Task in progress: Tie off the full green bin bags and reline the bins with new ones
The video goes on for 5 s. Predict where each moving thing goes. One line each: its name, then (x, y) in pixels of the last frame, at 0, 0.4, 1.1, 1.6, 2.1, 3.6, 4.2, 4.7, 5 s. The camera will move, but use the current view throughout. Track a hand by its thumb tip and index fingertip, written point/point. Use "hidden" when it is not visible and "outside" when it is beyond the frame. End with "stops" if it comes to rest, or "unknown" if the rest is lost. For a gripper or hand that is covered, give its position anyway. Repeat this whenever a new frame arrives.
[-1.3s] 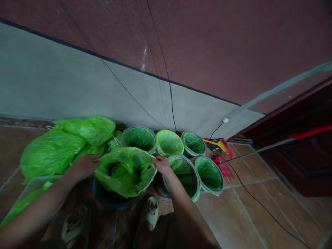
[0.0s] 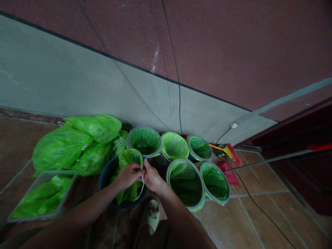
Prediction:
left hand: (144, 170)/(142, 174) (141, 169)/(142, 175) (137, 169)/(138, 171) (143, 174)/(145, 173) (131, 160)/(132, 159) (143, 163)/(143, 168) (142, 163)/(141, 169) (147, 174)/(146, 178) (141, 162)/(142, 168)
right hand: (143, 158)/(138, 167) (143, 160)/(137, 167) (143, 166)/(145, 162) (144, 170)/(145, 165) (157, 161)/(156, 155) (150, 148)/(147, 151) (172, 140)/(168, 136) (155, 145)/(150, 137) (150, 153)/(152, 144)

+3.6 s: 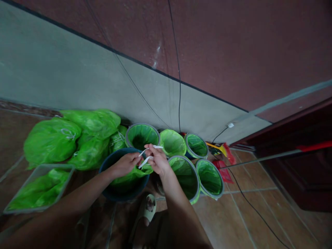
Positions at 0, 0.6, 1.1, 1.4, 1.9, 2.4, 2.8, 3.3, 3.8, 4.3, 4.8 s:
left hand: (142, 158)/(142, 164) (140, 158)/(140, 164) (146, 169)/(145, 173) (140, 158)/(140, 164) (139, 158)/(137, 166) (135, 159)/(136, 160) (133, 159)/(138, 160) (135, 155)/(134, 159) (132, 149)/(130, 157) (140, 159)/(137, 164) (135, 161)/(135, 160)
right hand: (149, 144)/(146, 147) (171, 137)/(167, 133) (156, 141)/(150, 133) (149, 149)/(151, 141) (140, 162)/(134, 156) (138, 166)/(136, 169) (135, 162)/(129, 160) (141, 154)/(138, 155) (142, 156)/(141, 160) (138, 154)/(138, 158) (139, 164)/(137, 165)

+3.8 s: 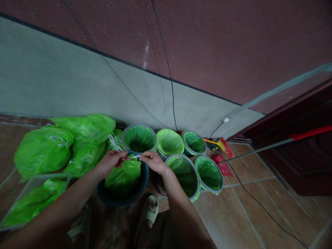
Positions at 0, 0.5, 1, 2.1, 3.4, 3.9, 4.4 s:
filled green drawstring bin bag: (123, 175) (125, 178) (124, 177) (127, 179) (120, 184) (100, 168) (70, 150)
left hand: (128, 151)/(126, 160) (136, 161)/(133, 166) (132, 163)/(132, 163) (134, 164)/(134, 166) (129, 164)/(131, 167) (57, 144)/(53, 137) (66, 165)/(56, 157)
right hand: (139, 158)/(138, 163) (134, 157)/(134, 161) (136, 166)/(134, 168) (136, 164)/(134, 167) (124, 186)/(123, 160) (97, 138)/(96, 138) (82, 147)/(89, 134)

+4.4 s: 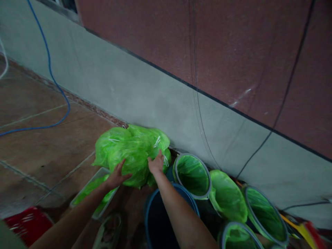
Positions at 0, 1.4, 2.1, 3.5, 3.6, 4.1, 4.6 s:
empty green bin bag: (92, 192) (98, 191) (120, 175) outside outside hidden outside
left hand: (131, 171)/(125, 158) (103, 200)/(100, 190) (95, 191)/(90, 180) unknown
right hand: (146, 159)/(154, 148) (110, 189)/(108, 190) (149, 158)/(151, 157) outside outside unknown

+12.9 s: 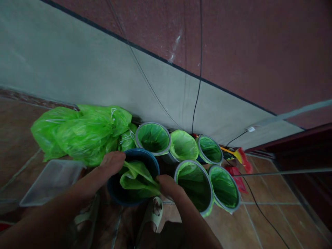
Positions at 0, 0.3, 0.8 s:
right hand: (159, 187)/(156, 184) (145, 178)/(146, 165) (152, 178)/(146, 177)

